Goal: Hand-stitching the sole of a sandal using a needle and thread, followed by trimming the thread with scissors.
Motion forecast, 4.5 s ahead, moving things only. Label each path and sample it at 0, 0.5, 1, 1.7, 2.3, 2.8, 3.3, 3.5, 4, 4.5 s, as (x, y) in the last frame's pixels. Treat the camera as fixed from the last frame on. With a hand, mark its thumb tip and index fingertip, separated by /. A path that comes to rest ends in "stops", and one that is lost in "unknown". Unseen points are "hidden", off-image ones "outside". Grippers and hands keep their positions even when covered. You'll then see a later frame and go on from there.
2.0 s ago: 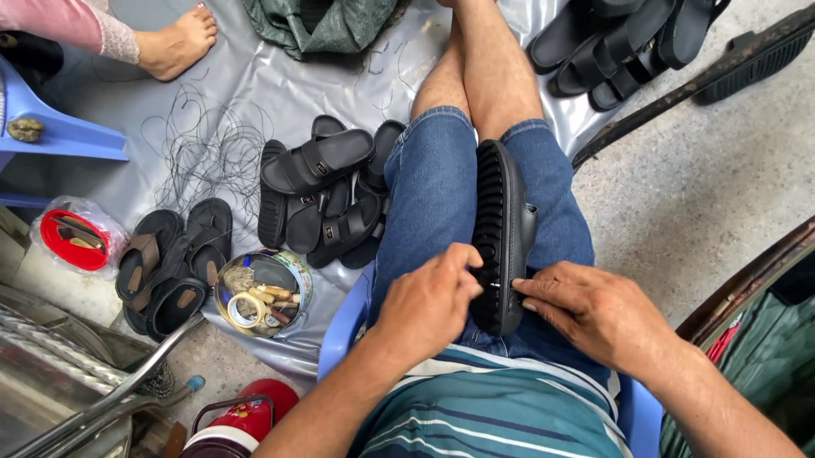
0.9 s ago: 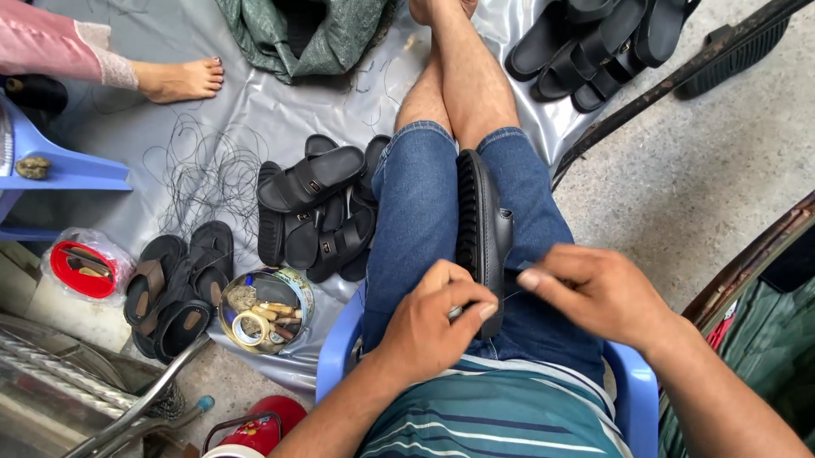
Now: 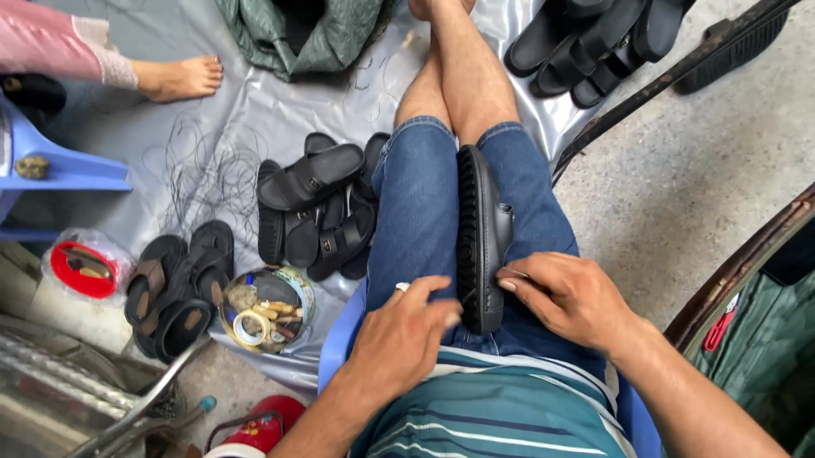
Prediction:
stitching awl needle: (517, 272) (532, 292) (508, 272) (493, 276) (491, 278) (498, 277) (500, 275) (514, 274) (554, 269) (764, 169)
left hand: (448, 322)/(460, 314) (470, 316)/(466, 278) (333, 263)/(340, 272) (482, 314)/(472, 287) (482, 314)/(479, 290) (429, 315)/(437, 318) (461, 294)/(492, 261) (474, 297)/(494, 264) (492, 277)/(497, 268) (474, 319)/(483, 302)
right hand: (505, 285)/(503, 278) (511, 290)/(502, 283) (541, 296)/(505, 270) (535, 288)/(492, 275) (515, 288)/(492, 278) (524, 291)/(507, 274) (521, 296)/(498, 272) (596, 289)/(549, 254) (521, 271)/(519, 281) (703, 179)/(720, 158)

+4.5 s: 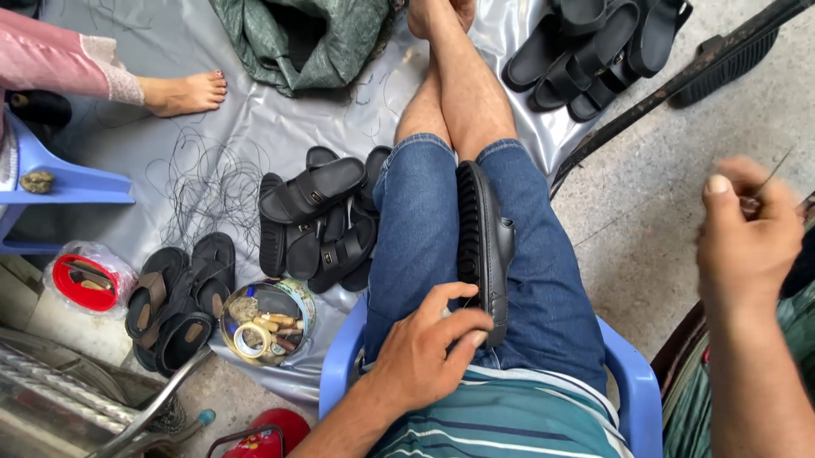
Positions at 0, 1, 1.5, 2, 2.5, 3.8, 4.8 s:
black slide sandal: (484, 251) (484, 259) (494, 295) (492, 285) (491, 286) (476, 286) (489, 289)
stitching awl needle: (762, 186) (528, 311) (537, 374) (501, 339) (501, 337) (488, 339) (533, 337)
left hand: (477, 335)/(485, 317) (455, 339)/(479, 303) (452, 388)/(480, 352) (469, 364)/(456, 334) (487, 373)/(476, 347) (478, 372)/(471, 357) (462, 372)/(486, 342)
right hand: (701, 195)/(717, 174) (511, 313)/(505, 304) (515, 376)/(504, 359) (546, 358)/(501, 336) (551, 359)/(499, 334) (518, 353)/(490, 340) (521, 370)/(498, 338)

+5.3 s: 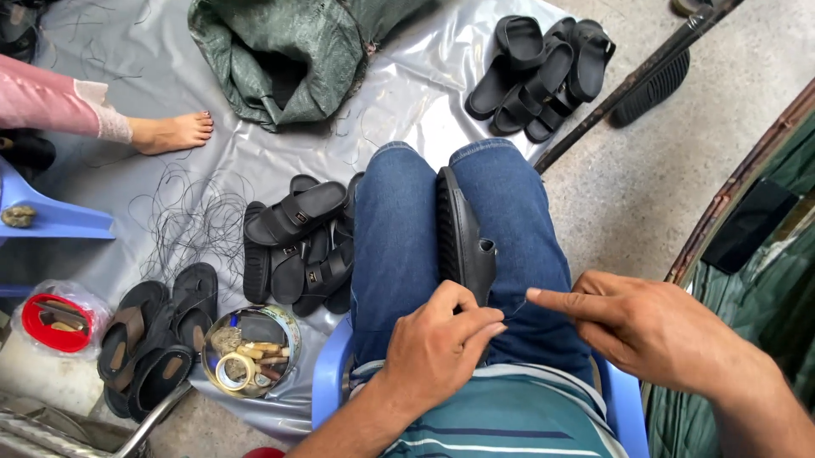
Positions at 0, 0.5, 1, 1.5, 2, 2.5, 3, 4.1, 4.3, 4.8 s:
stitching awl needle: (527, 302) (498, 321) (505, 311) (512, 299) (484, 302) (479, 300) (479, 300) hidden hidden (526, 306)
black stitching thread: (514, 309) (453, 320) hidden hidden hidden hidden hidden hidden hidden hidden
left hand: (499, 331)/(496, 311) (472, 347)/(475, 340) (436, 333)/(442, 309) (454, 343)/(456, 296) (350, 277)/(349, 276) (467, 330)/(459, 311) (469, 336)/(465, 311) (441, 334)/(475, 286) (455, 331)/(471, 287) (477, 303)/(481, 305)
right hand: (577, 327)/(528, 293) (499, 330)/(502, 325) (527, 306)/(522, 266) (492, 302)/(485, 297) (523, 318)/(485, 297) (517, 315)/(478, 296) (502, 310)/(479, 297) (507, 330)/(476, 296) (569, 319)/(520, 285) (506, 323)/(489, 288)

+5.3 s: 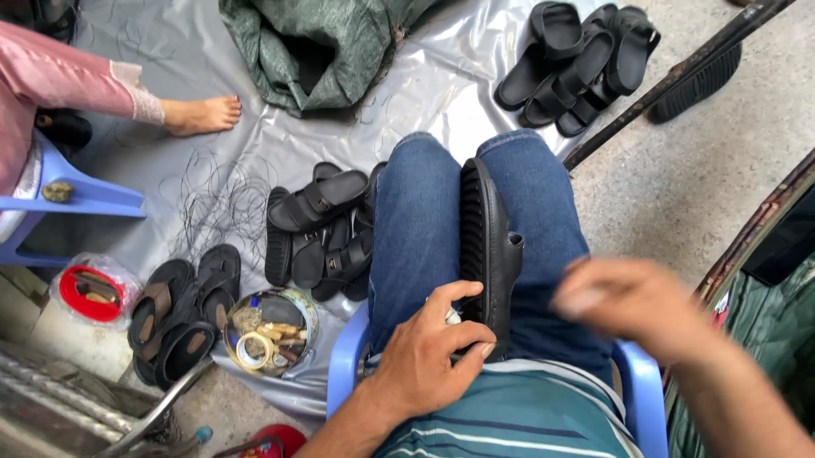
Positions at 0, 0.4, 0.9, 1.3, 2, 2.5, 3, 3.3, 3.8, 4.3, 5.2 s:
stitching awl needle: (537, 304) (526, 302) (528, 291) (502, 294) (499, 293) (495, 290) (492, 285) (490, 287) (518, 290) (549, 293) (535, 292)
black stitching thread: (469, 307) hidden hidden hidden hidden hidden hidden hidden hidden (500, 296) hidden
left hand: (485, 347)/(488, 346) (459, 324)/(466, 308) (468, 319)/(478, 280) (370, 265)/(368, 251) (489, 327)/(479, 295) (487, 324)/(481, 300) (424, 313)/(428, 311) (461, 298)/(467, 282) (501, 318)/(503, 274) (494, 285)/(492, 289) (459, 343)/(469, 349)
right hand: (578, 298)/(573, 295) (523, 310)/(524, 294) (508, 292)/(509, 287) (544, 313)/(505, 290) (542, 311)/(499, 287) (521, 300)/(496, 287) (518, 307)/(504, 284) (517, 309)/(502, 283) (598, 311)/(551, 265) (520, 288)/(525, 308) (525, 299)/(522, 290)

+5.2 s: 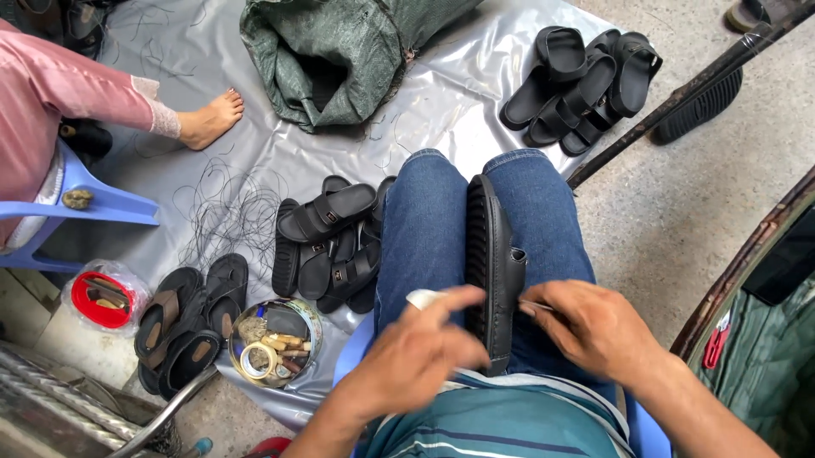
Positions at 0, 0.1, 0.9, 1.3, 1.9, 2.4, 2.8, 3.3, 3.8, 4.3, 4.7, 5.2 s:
stitching awl needle: (537, 305) (530, 296) (508, 299) (503, 297) (502, 305) (495, 298) (500, 299) (512, 298) (524, 296) (537, 295) (676, 246) (530, 298)
left hand: (463, 354)/(473, 360) (465, 391)/(489, 397) (398, 278)/(392, 265) (493, 328)/(481, 300) (490, 331)/(486, 309) (446, 331)/(453, 325) (476, 327)/(480, 325) (475, 319)/(493, 289) (509, 312)/(511, 296) (500, 329)/(497, 326) (479, 344)/(484, 336) (447, 367)/(451, 389)
right hand: (527, 312)/(525, 303) (517, 300)/(511, 291) (549, 314)/(508, 294) (549, 314)/(504, 290) (529, 313)/(503, 296) (523, 319)/(505, 297) (521, 320)/(503, 295) (522, 322)/(504, 296) (593, 327)/(547, 284) (530, 312)/(542, 318) (630, 266)/(634, 237) (517, 299)/(515, 291)

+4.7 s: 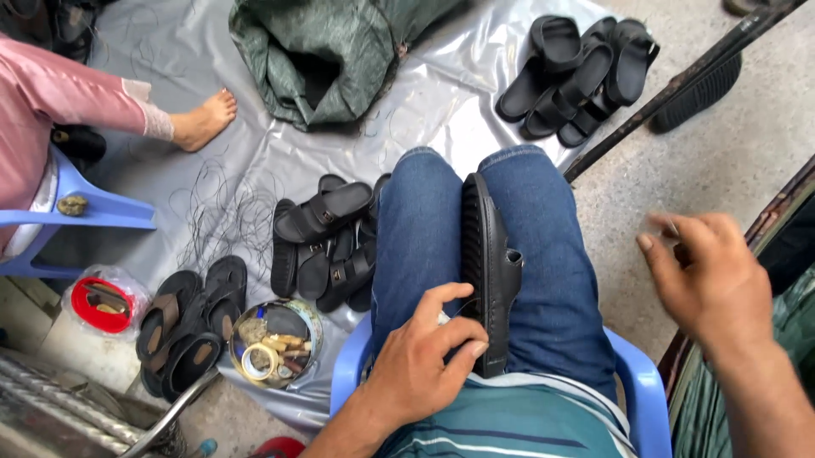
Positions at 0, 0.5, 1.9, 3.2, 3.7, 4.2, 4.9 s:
stitching awl needle: (675, 242) (527, 296) (499, 293) (495, 294) (540, 300) (584, 306) hidden
left hand: (475, 343)/(480, 335) (440, 371)/(445, 392) (489, 324)/(477, 294) (437, 337)/(441, 339) (464, 322)/(502, 272) (521, 308)/(522, 301) (489, 332)/(495, 326)
right hand: (628, 262)/(633, 233) (513, 297)/(511, 290) (543, 309)/(499, 286) (523, 313)/(509, 293) (522, 318)/(502, 291) (584, 327)/(555, 263) (642, 263)/(626, 262)

